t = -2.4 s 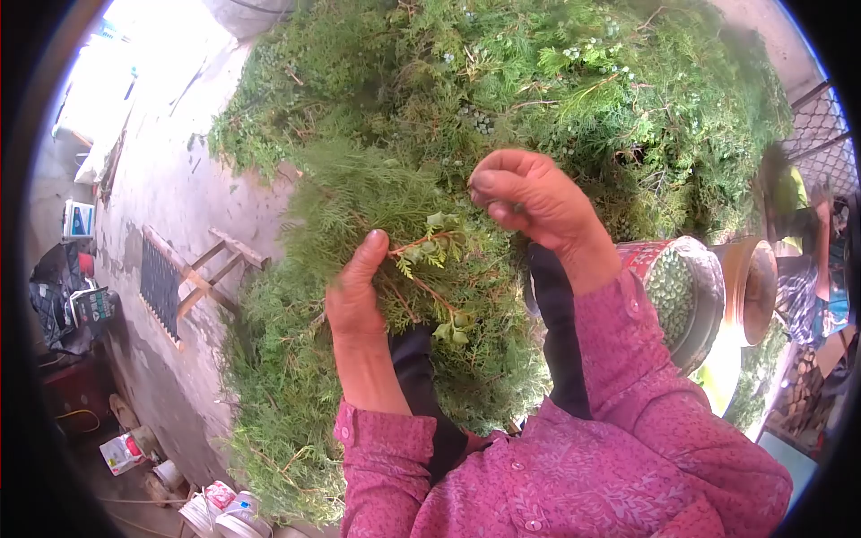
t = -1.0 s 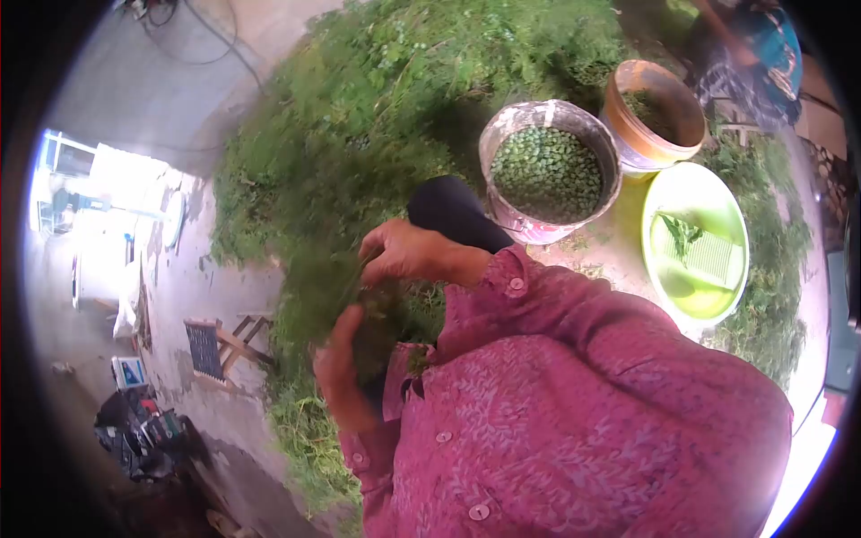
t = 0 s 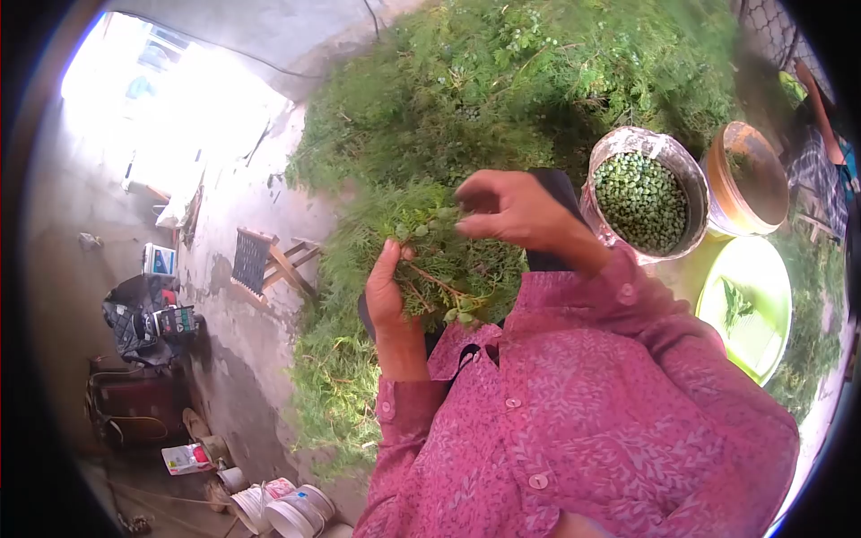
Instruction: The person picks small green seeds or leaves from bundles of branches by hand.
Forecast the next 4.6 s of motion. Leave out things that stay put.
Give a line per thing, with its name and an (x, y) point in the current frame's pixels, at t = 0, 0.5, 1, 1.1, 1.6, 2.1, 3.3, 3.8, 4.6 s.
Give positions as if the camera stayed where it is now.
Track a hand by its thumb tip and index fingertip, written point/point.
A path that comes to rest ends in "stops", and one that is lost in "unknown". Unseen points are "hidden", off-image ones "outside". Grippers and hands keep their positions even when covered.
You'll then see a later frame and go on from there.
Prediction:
green cypress branch: (410, 249) (406, 251) (400, 249) (405, 247) (392, 248) (389, 249) (402, 258) (401, 272) (398, 275)
left hand: (387, 244)/(399, 235) (397, 247)/(408, 243) (391, 238)/(403, 243) (403, 239)/(409, 240) (388, 245)/(399, 249) (410, 243)/(399, 230) (368, 239)/(379, 241) (386, 262)/(396, 255) (388, 262)/(380, 259)
right hand: (463, 227)/(465, 200) (441, 239)/(432, 232) (470, 214)/(457, 214) (444, 233)/(442, 231) (472, 201)/(467, 210) (429, 248)/(425, 231) (492, 268)/(476, 210) (461, 255)/(454, 247) (475, 240)/(476, 238)

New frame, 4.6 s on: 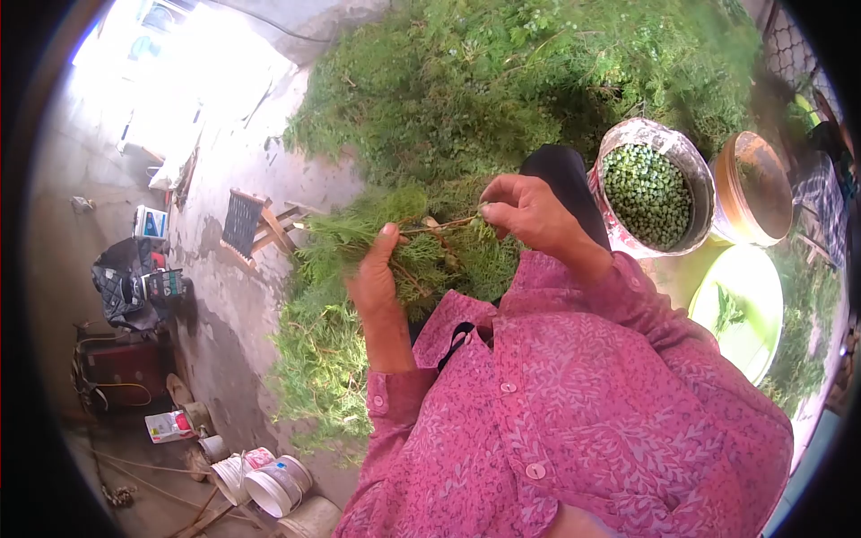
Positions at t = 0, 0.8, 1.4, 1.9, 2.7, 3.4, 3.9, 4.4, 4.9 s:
green cypress branch: (397, 242) (370, 244) (405, 237) (405, 236) (396, 235) (370, 246) (403, 240) stops
left hand: (387, 227)/(379, 224) (327, 230)/(341, 222) (367, 223)/(369, 212) (380, 224)/(382, 216) (366, 223)/(378, 214) (327, 239)/(337, 229) (362, 229)/(371, 219) (370, 229)/(383, 221) (377, 219)/(388, 209)
right hand: (483, 212)/(483, 210) (620, 121)/(619, 130) (480, 230)/(470, 192) (467, 197)/(460, 181) (457, 216)/(454, 191) (620, 125)/(623, 119) (451, 225)/(446, 219) (441, 235)/(430, 224) (446, 231)/(441, 219)

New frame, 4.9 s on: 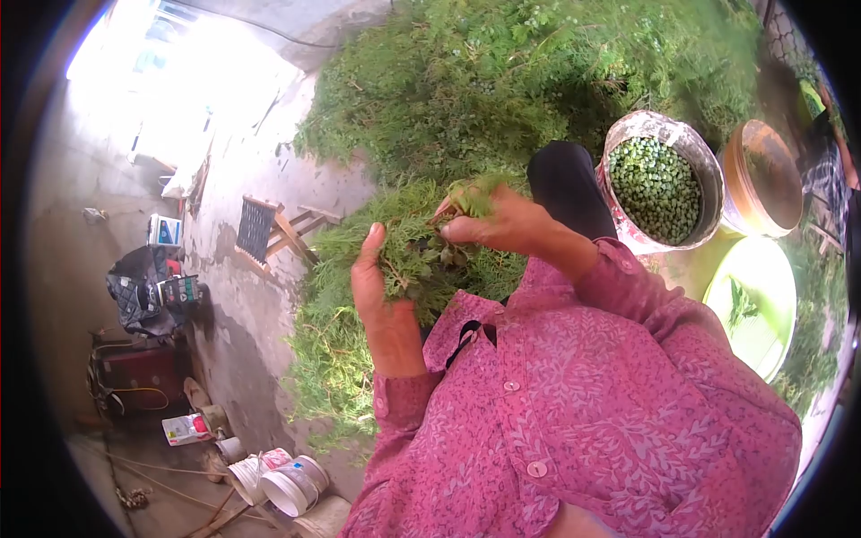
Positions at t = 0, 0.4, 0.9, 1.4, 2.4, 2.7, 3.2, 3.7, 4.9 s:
green cypress branch: (410, 242) (369, 244) (395, 247) (401, 245) (347, 235) (387, 241) (366, 239) (365, 245) (378, 260)
left hand: (380, 223)/(391, 212) (324, 228)/(337, 217) (356, 229)/(360, 224) (363, 224)/(380, 220) (317, 223)/(329, 210) (353, 223)/(367, 214) (372, 248)/(374, 224) (388, 274)/(375, 226) (364, 287)/(391, 256)
right hand: (447, 231)/(443, 220) (478, 227)/(476, 240) (453, 243)/(433, 229) (423, 240)/(418, 223) (501, 261)/(491, 262) (646, 173)/(648, 151) (525, 160)/(521, 157) (442, 237)/(422, 226) (415, 178)/(409, 183)

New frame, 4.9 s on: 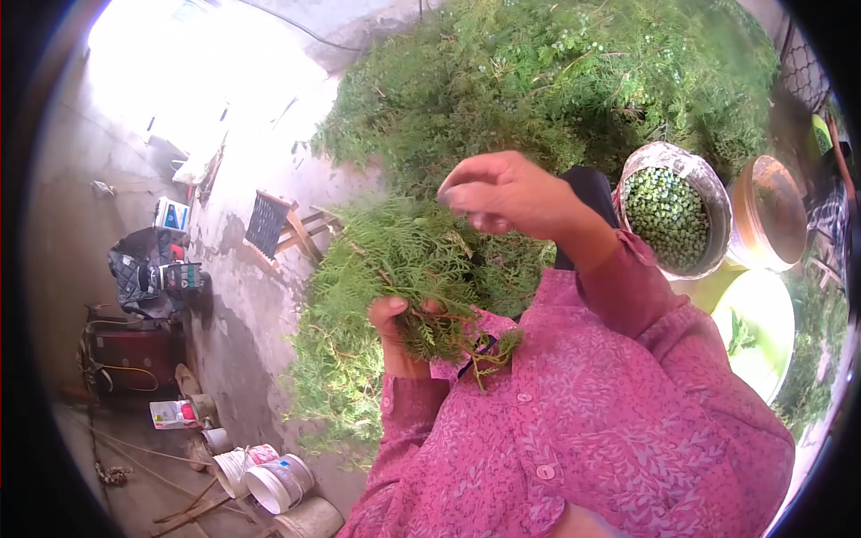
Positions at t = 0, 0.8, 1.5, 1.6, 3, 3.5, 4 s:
green cypress branch: (404, 269) (400, 268) (416, 278) (422, 270) (431, 240) (435, 250) (422, 253)
left hand: (389, 294)/(416, 266) (376, 283)/(397, 258) (373, 259)/(404, 232) (387, 255)/(418, 226) (419, 223)/(434, 214) (389, 252)/(417, 239) (419, 239)/(436, 235)
right hand: (455, 193)/(445, 197) (446, 207)/(447, 214) (607, 182)/(608, 170) (545, 209)/(539, 194) (477, 279)/(460, 226) (481, 270)/(464, 254) (469, 285)/(451, 268)

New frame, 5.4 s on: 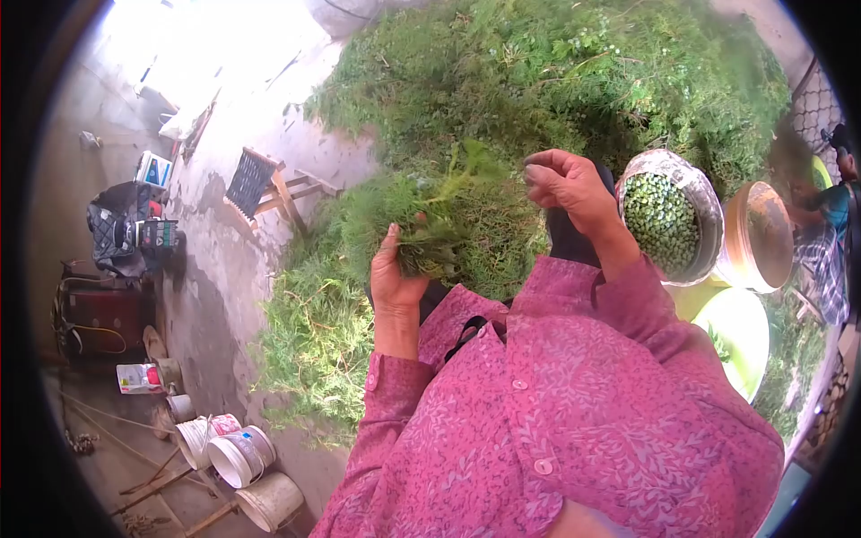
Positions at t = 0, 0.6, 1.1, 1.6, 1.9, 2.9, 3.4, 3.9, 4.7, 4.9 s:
green cypress branch: (414, 218) (416, 218) (392, 209) (410, 220) (411, 218) (390, 223) (395, 225) (401, 218) (402, 217) (414, 212)
left hand: (393, 230)/(409, 212) (391, 216)/(406, 204) (367, 212)/(383, 211) (404, 209)/(414, 207) (412, 213)/(421, 213) (409, 215)/(404, 207) (409, 208)/(407, 204) (427, 218)/(420, 210) (397, 202)/(403, 204) (403, 199)/(409, 202)
right hand: (530, 171)/(526, 167) (451, 250)/(445, 232) (481, 241)/(471, 243) (456, 256)/(453, 253) (470, 266)/(475, 275) (464, 218)/(473, 205) (473, 262)/(474, 261) (464, 219)/(465, 212) (581, 161)/(572, 153) (673, 182)/(678, 158)

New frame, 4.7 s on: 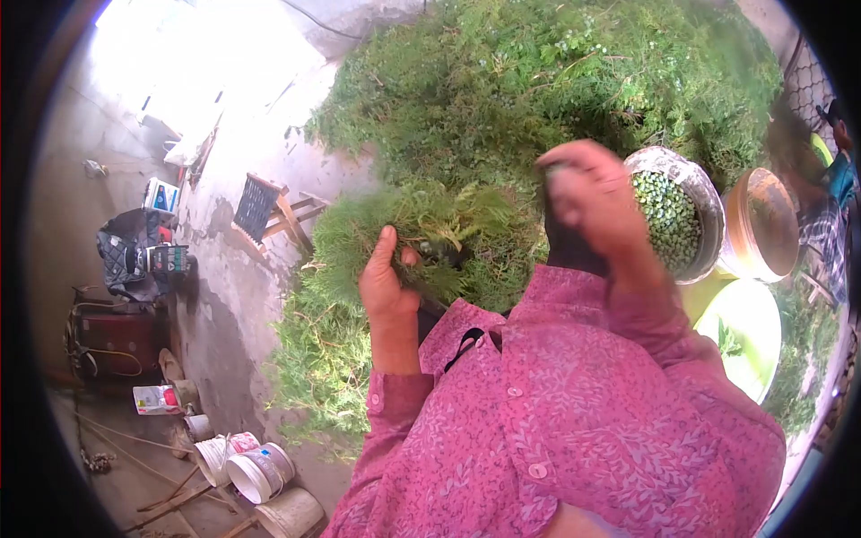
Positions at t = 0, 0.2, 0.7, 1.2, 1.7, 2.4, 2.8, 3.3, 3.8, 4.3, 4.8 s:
green cypress branch: (393, 239) (404, 234) (416, 230) (415, 235) (416, 229) (409, 236) (412, 239) (405, 239) (412, 242) (394, 242) (407, 257)
left hand: (387, 226)/(393, 227) (393, 223)/(399, 224) (429, 216)/(438, 214) (426, 224)/(429, 216) (433, 220)/(426, 207) (424, 234)/(415, 224) (429, 242)/(420, 228) (423, 237)/(413, 224) (431, 246)/(420, 232) (414, 246)/(399, 234) (437, 258)/(424, 242)
right hand: (556, 174)/(546, 167) (664, 181)/(667, 155) (464, 247)/(469, 220) (462, 239)/(464, 217) (468, 234)/(457, 227) (481, 212)/(482, 197) (478, 229)/(479, 222) (477, 223)/(476, 219) (470, 243)/(475, 240) (530, 206)/(513, 208) (478, 230)/(477, 229)

